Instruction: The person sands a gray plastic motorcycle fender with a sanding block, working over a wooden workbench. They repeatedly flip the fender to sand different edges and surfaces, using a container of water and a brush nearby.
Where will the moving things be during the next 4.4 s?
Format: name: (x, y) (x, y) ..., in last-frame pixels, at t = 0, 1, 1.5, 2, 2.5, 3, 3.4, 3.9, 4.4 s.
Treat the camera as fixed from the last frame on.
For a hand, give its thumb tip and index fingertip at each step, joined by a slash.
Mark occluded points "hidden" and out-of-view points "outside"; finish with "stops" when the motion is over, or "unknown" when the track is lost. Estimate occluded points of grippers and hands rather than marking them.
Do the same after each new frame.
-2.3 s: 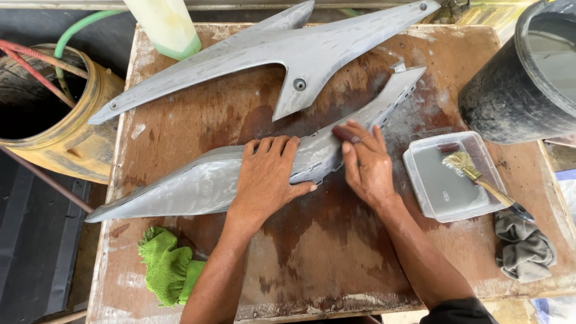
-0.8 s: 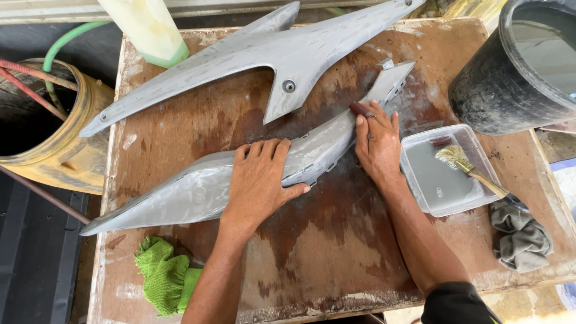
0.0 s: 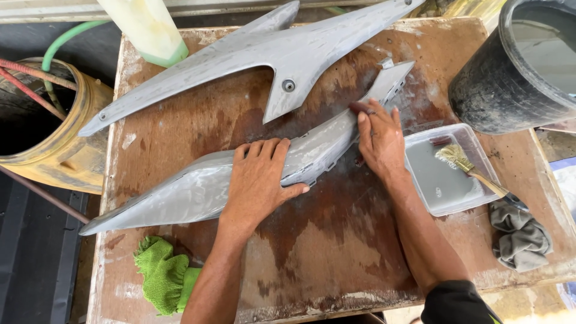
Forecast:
long curved gray fender with edge tabs: (263, 173) (259, 173) (259, 157) (265, 150) (260, 149) stops
maroon sandpaper piece: (361, 108) (366, 108) (374, 104) (373, 103) (354, 114) (358, 111) (371, 107) (371, 111) (379, 106)
left hand: (303, 189)/(286, 142) (294, 195)/(274, 148) (276, 145)/(266, 131) (300, 180)/(271, 109) (285, 177)/(271, 114) stops
right hand: (361, 115)/(353, 109) (365, 112)/(361, 116) (371, 112)/(365, 115) (370, 113)/(365, 105) (346, 127)/(345, 110) (353, 125)/(351, 104) (366, 118)/(363, 105) (366, 122)/(362, 111) (374, 113)/(369, 117)

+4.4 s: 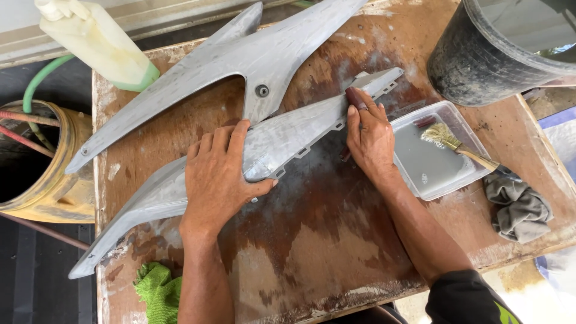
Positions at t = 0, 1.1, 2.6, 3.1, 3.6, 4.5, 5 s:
maroon sandpaper piece: (356, 98) (337, 111) (312, 123) (317, 117) (356, 97) (338, 112) (353, 103)
left hand: (271, 187)/(245, 124) (270, 189)/(244, 126) (273, 194)/(248, 133) (271, 194)/(250, 131) (273, 192)/(262, 126) stops
right hand: (350, 106)/(347, 111) (332, 122)/(334, 132) (309, 139)/(304, 117) (313, 132)/(309, 114) (350, 106)/(347, 109) (333, 126)/(331, 110) (350, 114)/(345, 112)

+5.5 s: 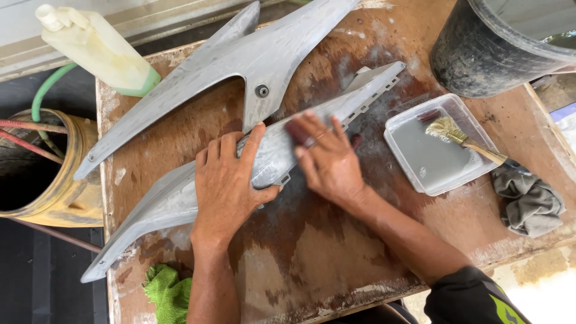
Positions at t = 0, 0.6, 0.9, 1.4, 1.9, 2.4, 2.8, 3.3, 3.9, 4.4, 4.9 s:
long curved gray fender with edge tabs: (245, 167) (244, 172) (247, 172) (247, 172) (249, 169) (248, 170) (246, 170) (240, 174) (245, 190) (260, 196) (259, 192)
maroon sandpaper piece: (299, 132) (327, 112) (306, 136) (327, 123) (337, 118) (320, 134) (312, 135) (353, 118) (340, 140) (391, 135) (408, 149)
left hand: (274, 190)/(260, 127) (274, 197)/(262, 134) (274, 196)/(262, 133) (274, 195)/(263, 134) (275, 197)/(264, 134) (274, 193)/(264, 131) (274, 192)/(262, 129) (274, 197)/(259, 129) (280, 207)/(273, 145) (284, 217)/(291, 171) (366, 196)/(358, 173)
right hand: (297, 148)/(291, 131) (323, 125)/(318, 116) (305, 154)/(298, 132) (327, 138)/(320, 124) (334, 131)/(329, 124) (317, 149)/(312, 141) (309, 150)/(303, 127) (359, 125)/(346, 116) (337, 153)/(329, 140) (392, 144)/(385, 147) (404, 155)/(420, 161)

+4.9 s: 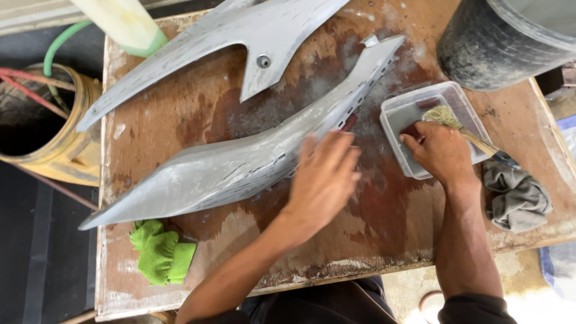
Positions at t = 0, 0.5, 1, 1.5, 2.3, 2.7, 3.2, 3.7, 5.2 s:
long curved gray fender with edge tabs: (256, 159) (256, 159) (256, 159) (263, 157) (272, 118) (249, 84) (232, 52) outside (218, 132)
maroon sandpaper piece: (410, 133) (421, 146) (394, 126) (330, 135) (353, 80) (301, 10) (246, 20) outside (251, 105)
left hand: (358, 171)/(353, 147) (409, 137)/(399, 139) (359, 133)/(352, 121) (311, 144)/(292, 112) (307, 74)/(302, 71) outside/(271, 8) outside outside (210, 172)/(237, 152)
right hand: (406, 139)/(421, 146) (416, 160)/(420, 160) (394, 136)/(390, 131) (322, 157)/(325, 129) (336, 110)/(351, 61) (290, 55)/outside (252, 56)/(225, 10) (206, 26)/outside (267, 152)/(235, 109)

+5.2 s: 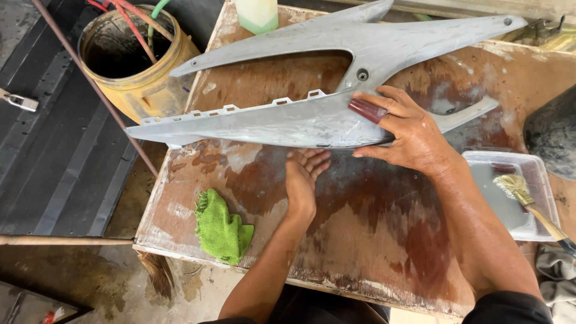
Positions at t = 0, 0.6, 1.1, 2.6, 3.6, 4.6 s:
long curved gray fender with edge tabs: (315, 121) (323, 128) (360, 125) (391, 118) (379, 120) (381, 118)
maroon sandpaper piece: (367, 110) (387, 113) (412, 108) (378, 131) (364, 135) (379, 126)
left hand: (289, 154)/(316, 146) (292, 124)/(283, 116) (341, 114)/(327, 125) (334, 128)/(324, 144) (323, 130)/(325, 133) (323, 132)/(326, 133)
right hand: (358, 156)/(354, 108) (368, 153)/(370, 110) (392, 149)/(400, 104) (366, 142)/(369, 125) (359, 141)/(357, 130) (371, 133)/(371, 123)

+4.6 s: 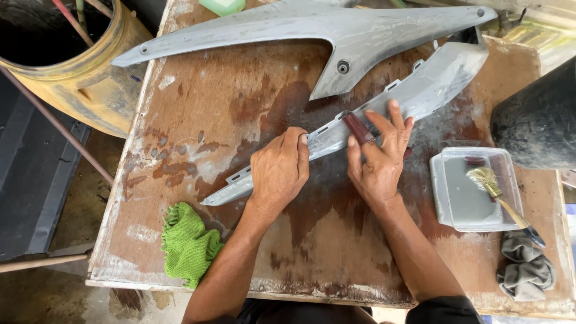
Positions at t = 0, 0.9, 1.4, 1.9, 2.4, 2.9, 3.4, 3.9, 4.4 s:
maroon sandpaper piece: (357, 128) (376, 114) (363, 124) (384, 110) (360, 124) (377, 116) (375, 116) (329, 143) (332, 139)
right hand: (350, 135)/(349, 124) (369, 121)/(368, 117) (360, 126)/(359, 120) (356, 132)/(354, 126) (371, 121)/(366, 120) (370, 120)/(366, 119) (366, 124)/(363, 124) (329, 147)/(328, 141) (331, 142)/(329, 136)

